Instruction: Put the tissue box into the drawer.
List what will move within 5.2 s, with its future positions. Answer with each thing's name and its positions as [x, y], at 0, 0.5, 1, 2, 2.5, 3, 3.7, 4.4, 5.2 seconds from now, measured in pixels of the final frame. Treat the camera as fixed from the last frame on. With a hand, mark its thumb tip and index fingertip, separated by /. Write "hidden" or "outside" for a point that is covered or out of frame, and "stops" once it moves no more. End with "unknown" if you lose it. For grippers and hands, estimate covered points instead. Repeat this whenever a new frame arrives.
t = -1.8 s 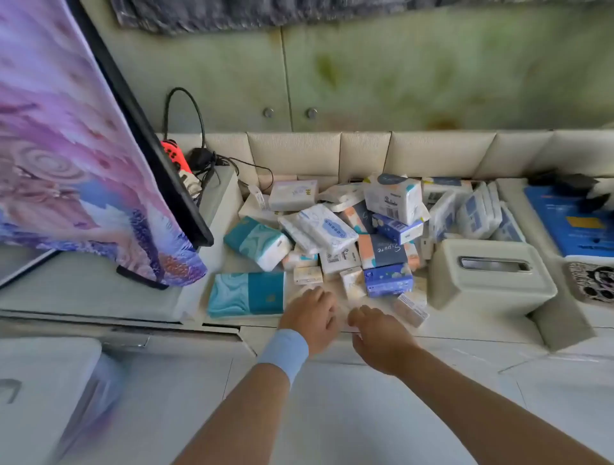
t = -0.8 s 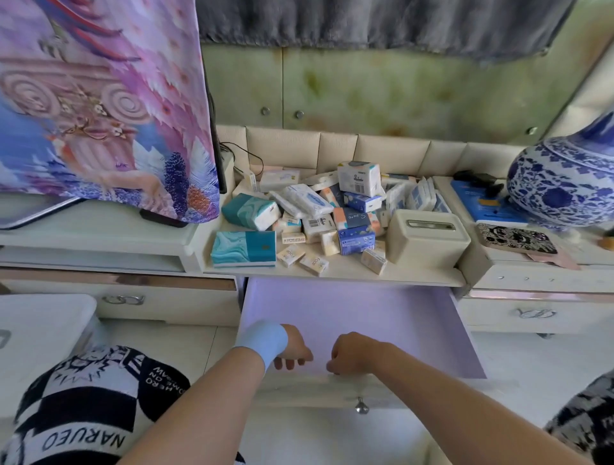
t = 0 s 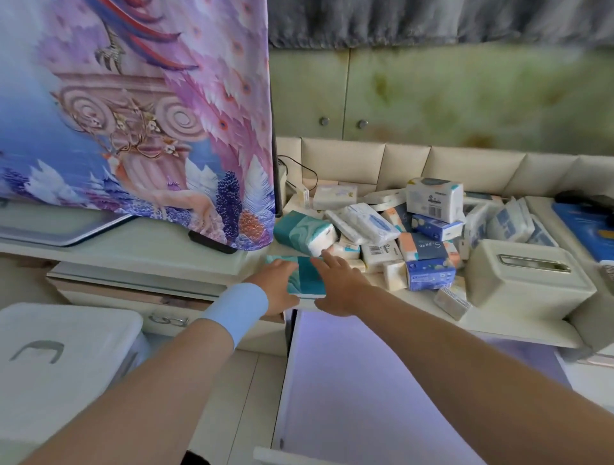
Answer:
white drawer with lilac interior: [413, 398] [413, 398] [433, 410] [427, 423] stops
teal tissue pack: [299, 275] [308, 302] [307, 359] [330, 376] [309, 361] [305, 354] [305, 354] [309, 360] [301, 351]
teal tissue pack: [304, 233] [304, 233] [304, 233] [304, 233] [304, 233] [304, 233] [334, 263] [361, 374] [335, 365]
left hand: [297, 294]/[298, 261] [296, 328]/[308, 273] [304, 390]/[304, 341] [316, 361]/[320, 346] [314, 351]/[314, 334] [306, 262]/[303, 235] [335, 263]/[323, 241] [315, 371]/[315, 345] [342, 342]/[344, 324]
right hand: [321, 300]/[315, 258] [326, 322]/[323, 289] [350, 460]/outside [324, 354]/[333, 367] [341, 340]/[332, 327] [321, 256]/[309, 219] [335, 252]/[352, 211] [348, 359]/[367, 353] [351, 349]/[356, 330]

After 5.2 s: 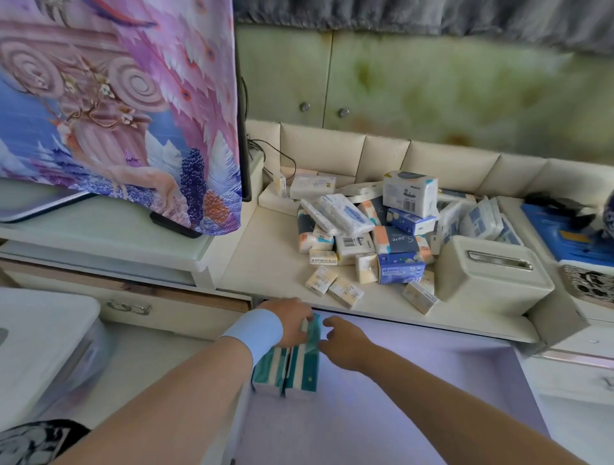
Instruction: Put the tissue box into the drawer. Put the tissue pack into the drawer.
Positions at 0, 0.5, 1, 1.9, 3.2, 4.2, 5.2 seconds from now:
teal tissue pack: [304, 357] [298, 340] stops
grey, white and orange tissue pack: [410, 194] [410, 194] [419, 189] [363, 191] [323, 341] [368, 367] [372, 395]
grey, white and orange tissue pack: [395, 241] [395, 241] [395, 241] [385, 237] [381, 399] [383, 415] [393, 369]
left hand: [308, 333]/[312, 316] [389, 225]/[389, 213] [409, 196]/[432, 164] [361, 201]/[365, 176] [316, 348]/[316, 318] [357, 353]/[348, 337] [356, 387]/[375, 368]
right hand: [317, 340]/[324, 321] [424, 224]/[428, 209] [416, 196]/[423, 180] [379, 249]/[378, 226] [361, 386]/[365, 362] [391, 394]/[391, 361] [398, 391]/[403, 357]

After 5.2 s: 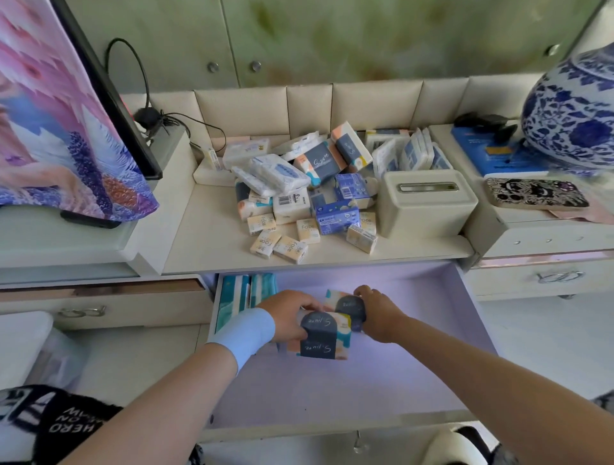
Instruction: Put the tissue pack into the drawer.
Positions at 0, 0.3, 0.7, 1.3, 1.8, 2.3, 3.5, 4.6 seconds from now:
grey, white and orange tissue pack: [321, 335] [320, 331] [308, 326] [301, 308] [303, 308] [313, 303] stops
grey, white and orange tissue pack: [347, 309] [333, 305] [318, 298] [302, 281] stops
grey, white and orange tissue pack: [319, 162] [319, 162] [319, 162] [319, 162] [319, 162] [319, 162] [313, 168] [295, 155]
grey, white and orange tissue pack: [351, 146] [351, 146] [351, 146] [351, 146] [351, 146] [351, 146] [351, 146] [330, 137]
white and blue wipe packets: [275, 175] [275, 175] [275, 175] [275, 175] [275, 175] [275, 175] [248, 169] hidden
left hand: [306, 332]/[323, 311] [305, 333]/[318, 311] [291, 327]/[296, 285] [283, 311]/[284, 278] [284, 311]/[288, 282] [291, 257]/[290, 235] [268, 167]/[276, 163] [282, 149]/[278, 142]
right hand: [353, 327]/[355, 297] [343, 310]/[345, 294] [323, 335]/[327, 290] [309, 315]/[326, 285] [314, 314]/[328, 279] [329, 265]/[326, 252] [316, 185]/[305, 149] [328, 149]/[341, 138]

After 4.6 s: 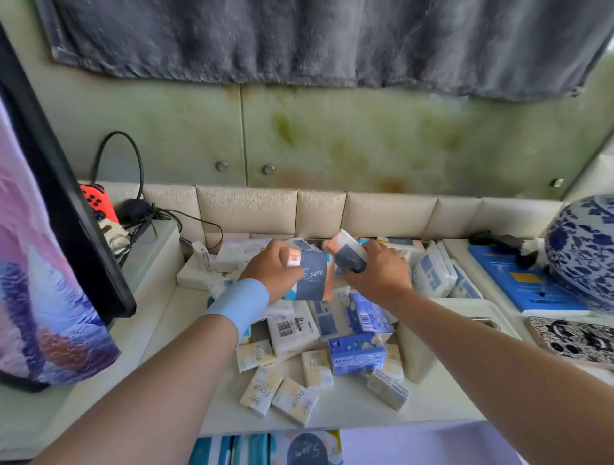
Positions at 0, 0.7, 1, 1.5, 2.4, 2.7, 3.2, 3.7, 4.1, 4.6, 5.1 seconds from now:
grey, white and orange tissue pack: [309, 275] outside outside outside outside outside outside outside outside stops
grey, white and orange tissue pack: [349, 253] outside outside outside [379, 460] [380, 462] outside [379, 454] stops
left hand: [296, 269]/[290, 258] outside/[312, 464] outside outside outside/[326, 450] outside/[325, 448] outside outside [353, 450]/[345, 391] [303, 275]/[300, 253] [287, 279]/[293, 257]
right hand: [347, 268]/[362, 256] outside/[417, 446] outside outside/[404, 460] outside/[416, 434] outside/[404, 434] outside outside [384, 431]/[378, 443] [349, 279]/[342, 258] [340, 268]/[334, 233]

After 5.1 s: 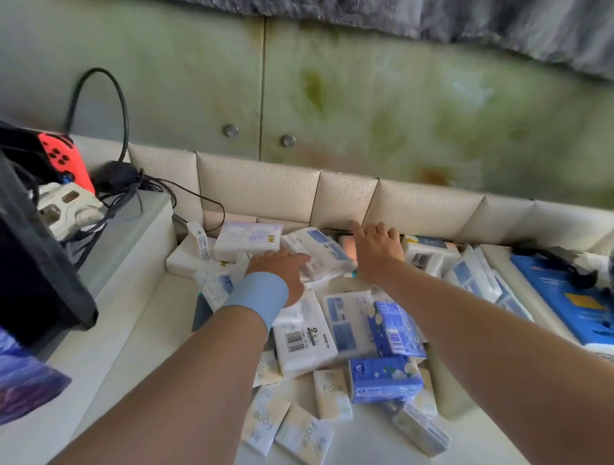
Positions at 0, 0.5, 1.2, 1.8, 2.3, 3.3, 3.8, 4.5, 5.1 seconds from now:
grey, white and orange tissue pack: [360, 251] [354, 226] [264, 240] [273, 236] [261, 232] [389, 432] outside outside outside
grey, white and orange tissue pack: hidden hidden hidden [299, 268] [295, 254] outside outside outside outside
small cream pocket tissue pack: [420, 429] [420, 429] [420, 429] [420, 429] [420, 429] [420, 429] [420, 429] [420, 429] outside
flat white and blue wipe packets: [317, 254] [314, 261] [303, 271] [348, 310] [350, 300] stops
left hand: [301, 279]/[309, 252] [294, 256]/[287, 210] [249, 238]/[225, 224] [247, 244]/[245, 215] [238, 241]/[231, 214] outside/[361, 395] outside outside outside
right hand: [361, 268]/[357, 226] [358, 227]/[361, 209] [322, 296]/[299, 246] [323, 278]/[342, 279] [281, 274]/[321, 239] outside/[459, 437] outside outside outside

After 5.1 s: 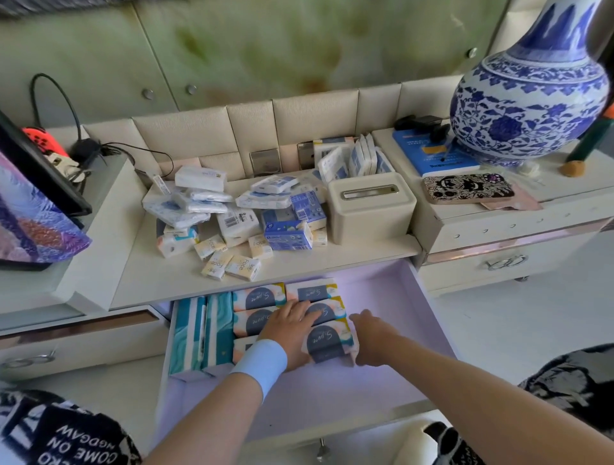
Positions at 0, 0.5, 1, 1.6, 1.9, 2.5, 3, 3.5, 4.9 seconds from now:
grey, white and orange tissue pack: [333, 150] [333, 150] [333, 150] [333, 150] [333, 150] [333, 150] [335, 145] [331, 148] [198, 234]
small cream pocket tissue pack: [355, 345] [368, 316] [327, 294] [278, 258] stops
bunch of white and blue wipe packets: [362, 158] [362, 158] [362, 158] [362, 158] [362, 158] [362, 158] [358, 153] [360, 153] [252, 191]
left hand: [314, 354]/[318, 305] [307, 346]/[313, 305] [293, 340]/[303, 297] [241, 278]/[245, 254] [262, 227]/[267, 211] [320, 142]/[325, 131] [323, 149]/[325, 139] [326, 151]/[322, 141] [180, 234]/[182, 216]
right hand: [356, 360]/[352, 322] [363, 329]/[373, 310] [313, 306]/[335, 293] [281, 267]/[286, 251] [292, 215]/[295, 216] [354, 150]/[364, 137] [348, 163]/[370, 139] [359, 149]/[366, 142] [248, 219]/[229, 177]

